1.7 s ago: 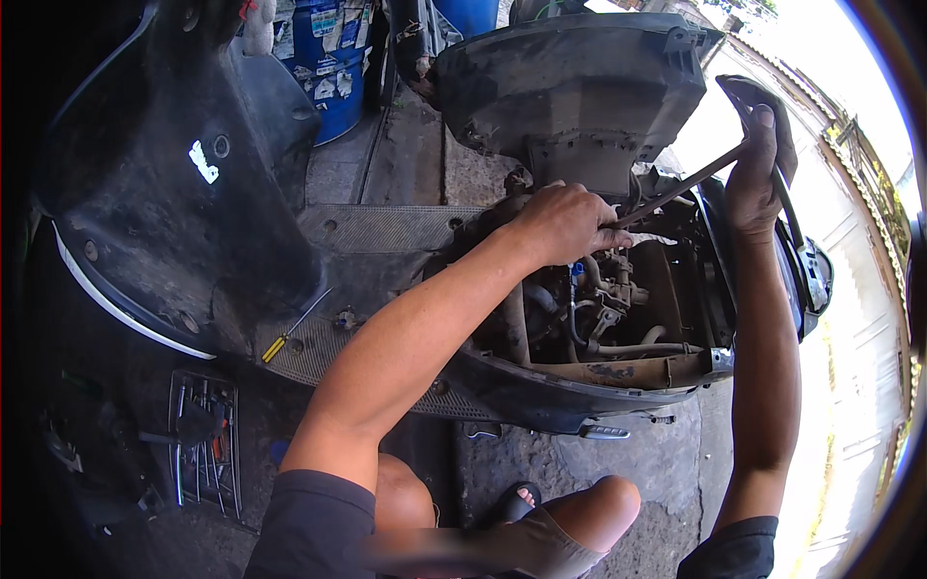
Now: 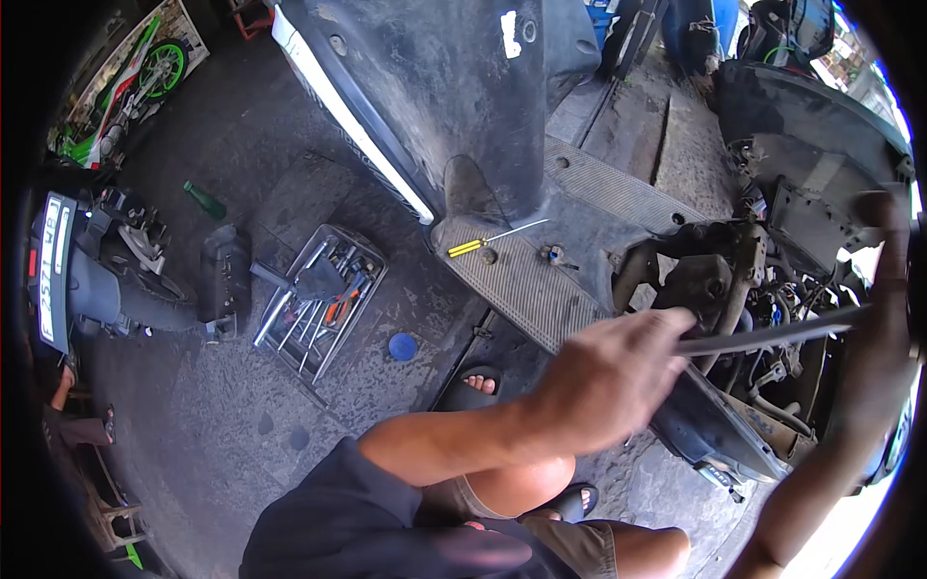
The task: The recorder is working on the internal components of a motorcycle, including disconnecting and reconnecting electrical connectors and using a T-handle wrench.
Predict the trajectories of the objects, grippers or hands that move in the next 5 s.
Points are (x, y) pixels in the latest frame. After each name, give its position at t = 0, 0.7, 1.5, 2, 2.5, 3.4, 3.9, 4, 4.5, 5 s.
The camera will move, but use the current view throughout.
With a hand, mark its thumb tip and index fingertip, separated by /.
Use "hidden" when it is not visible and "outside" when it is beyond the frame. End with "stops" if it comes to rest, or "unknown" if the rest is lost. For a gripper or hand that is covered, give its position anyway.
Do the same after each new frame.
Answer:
metal T-handle wrench: (775, 336) (421, 335) (437, 325) stops
left hand: (685, 379)/(681, 325) (407, 369)/(397, 380) (441, 317)/(431, 319) (565, 285)/(564, 229) (559, 278)/(576, 233) (525, 247)/(510, 265) (651, 507)/(647, 484) (635, 455)/(627, 436) (498, 405)/(517, 415) (522, 349)/(507, 357)

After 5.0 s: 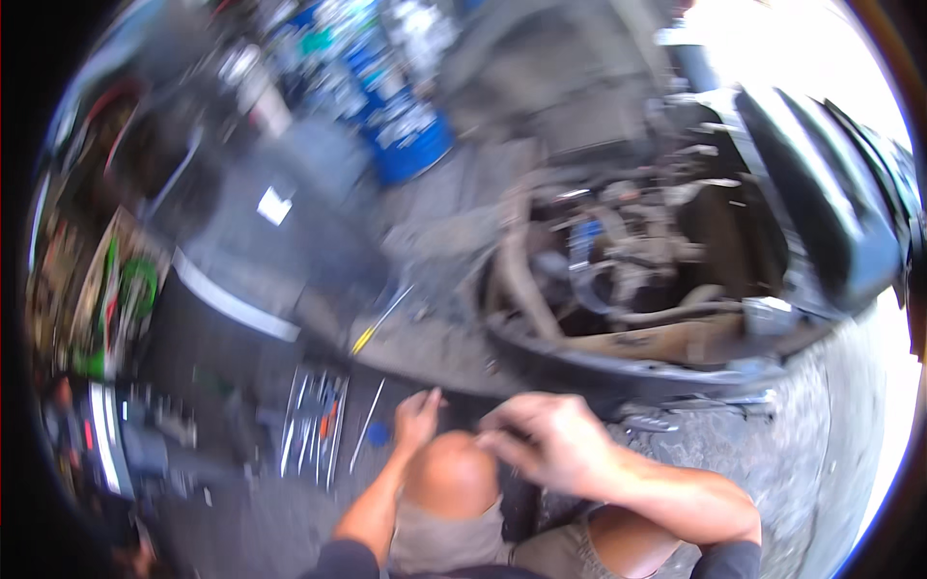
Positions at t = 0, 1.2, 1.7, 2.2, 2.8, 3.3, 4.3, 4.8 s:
gray cloth rag: (314, 401) (318, 398) (346, 428) (297, 436) stops
roll of black electrical tape: hidden hidden hidden hidden (336, 383) (467, 380) (639, 259) (620, 204)
left hand: (439, 398)/(437, 411) (342, 427)/(336, 418) (338, 424)/(338, 425) (331, 398)/(324, 387) (344, 396)/(343, 393) (444, 393)/(438, 357) (567, 191)/(558, 188) (573, 210)/(576, 212)
right hand: (492, 438)/(499, 426) (381, 401)/(386, 409) (353, 435)/(350, 436) (418, 440)/(428, 442) (402, 416)/(407, 397) (458, 413)/(460, 384) (640, 282)/(643, 270) (631, 203)/(623, 197)

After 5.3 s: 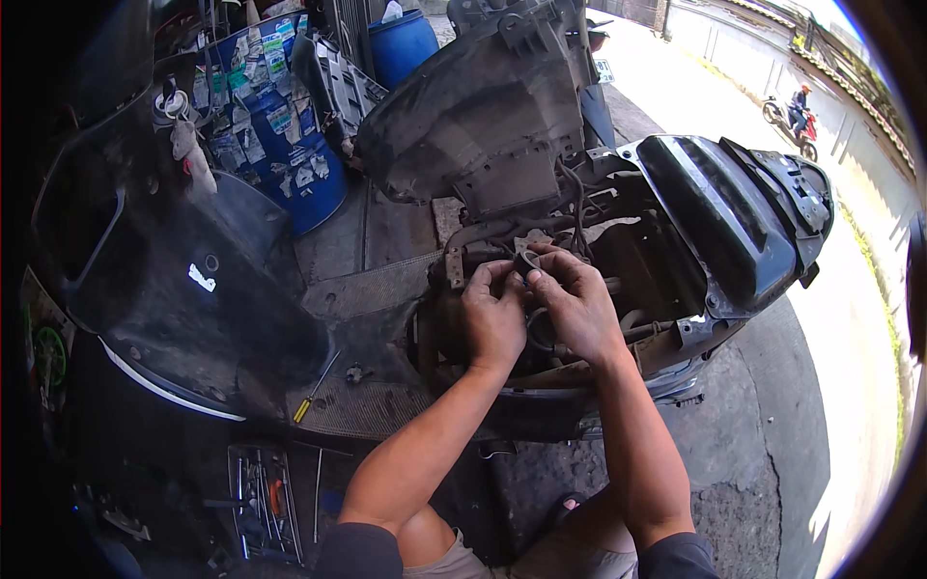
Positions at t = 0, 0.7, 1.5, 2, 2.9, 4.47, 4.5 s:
left hand: (514, 272)/(512, 268) (516, 275)/(496, 266) (510, 279)/(514, 273) (509, 279)/(507, 281) (506, 285)/(481, 270) (499, 280)/(503, 272) (501, 280)/(505, 272)

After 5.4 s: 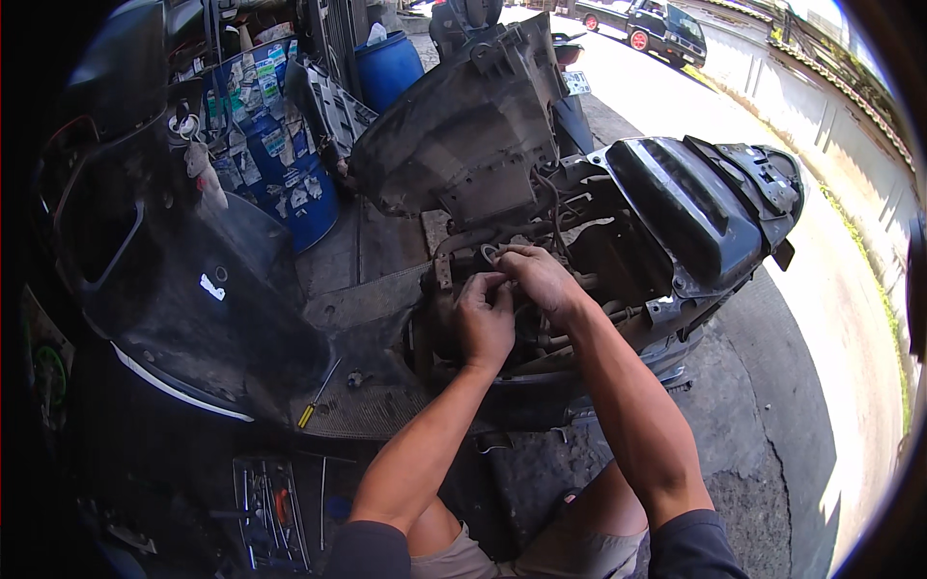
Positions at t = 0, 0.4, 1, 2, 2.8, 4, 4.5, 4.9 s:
roll of black electrical tape: (492, 255) (501, 258) (513, 264) (534, 281) hidden (397, 407) stops
thin electrical wire: (508, 281) (502, 276) (504, 278) (492, 268) hidden (435, 271) (433, 273) (438, 259)
left hand: (501, 282)/(502, 280) (499, 278)/(495, 274) (504, 281)/(503, 268) (496, 264)/(500, 268) (450, 258)/(443, 272) (420, 271)/(437, 256) (426, 270)/(423, 279) (420, 266)/(432, 248)
right hand: (492, 261)/(488, 261) (499, 239)/(489, 246) (519, 270)/(520, 269) (542, 294)/(548, 288) (390, 414)/(384, 401) (439, 275)/(442, 275) stops

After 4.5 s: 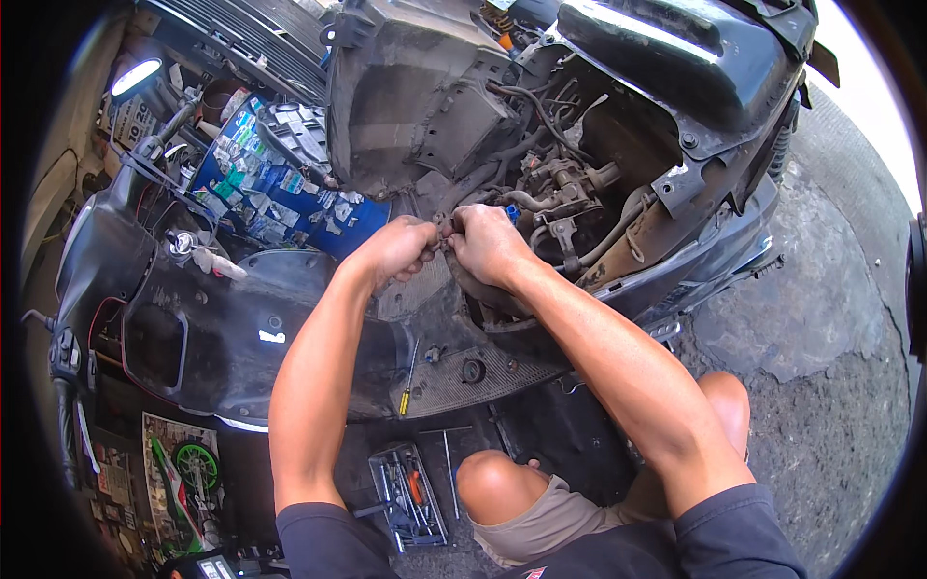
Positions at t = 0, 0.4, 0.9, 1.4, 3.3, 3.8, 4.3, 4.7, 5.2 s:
thin electrical wire: (442, 236) (436, 222) (444, 233) (465, 207) (479, 217) (477, 217) (480, 214) (481, 217) (471, 227)
left hand: (433, 237)/(436, 245) (420, 238)/(423, 216) (439, 231)/(438, 232) (452, 195)/(452, 204) (472, 227)/(467, 221) stops
right hand: (452, 238)/(453, 231) (450, 234)/(450, 229) (453, 234)/(452, 228) (470, 213)/(466, 209) unknown

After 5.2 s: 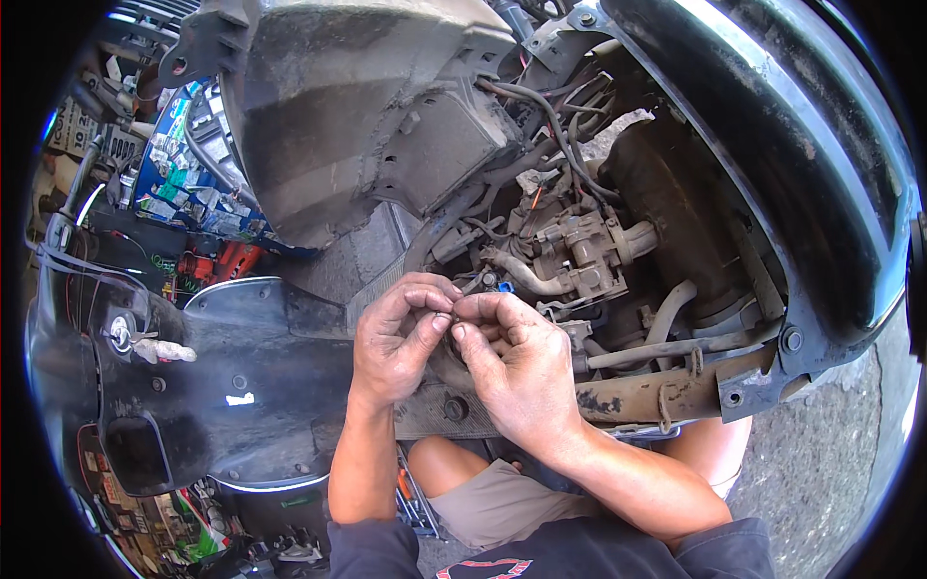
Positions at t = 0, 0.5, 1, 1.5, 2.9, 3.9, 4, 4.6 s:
thin electrical wire: (452, 314) (452, 309) (474, 294) (484, 287) hidden hidden hidden hidden
left hand: (449, 318)/(447, 311) (441, 311)/(436, 296) (467, 309)/(460, 294) (466, 294)/(471, 281) (484, 307)/(486, 292) (496, 319)/(500, 302) stops
right hand: (462, 329)/(463, 312) (470, 323)/(469, 310) (483, 309)/(485, 298) (489, 502)/(489, 489) (524, 503)/(526, 490) stops

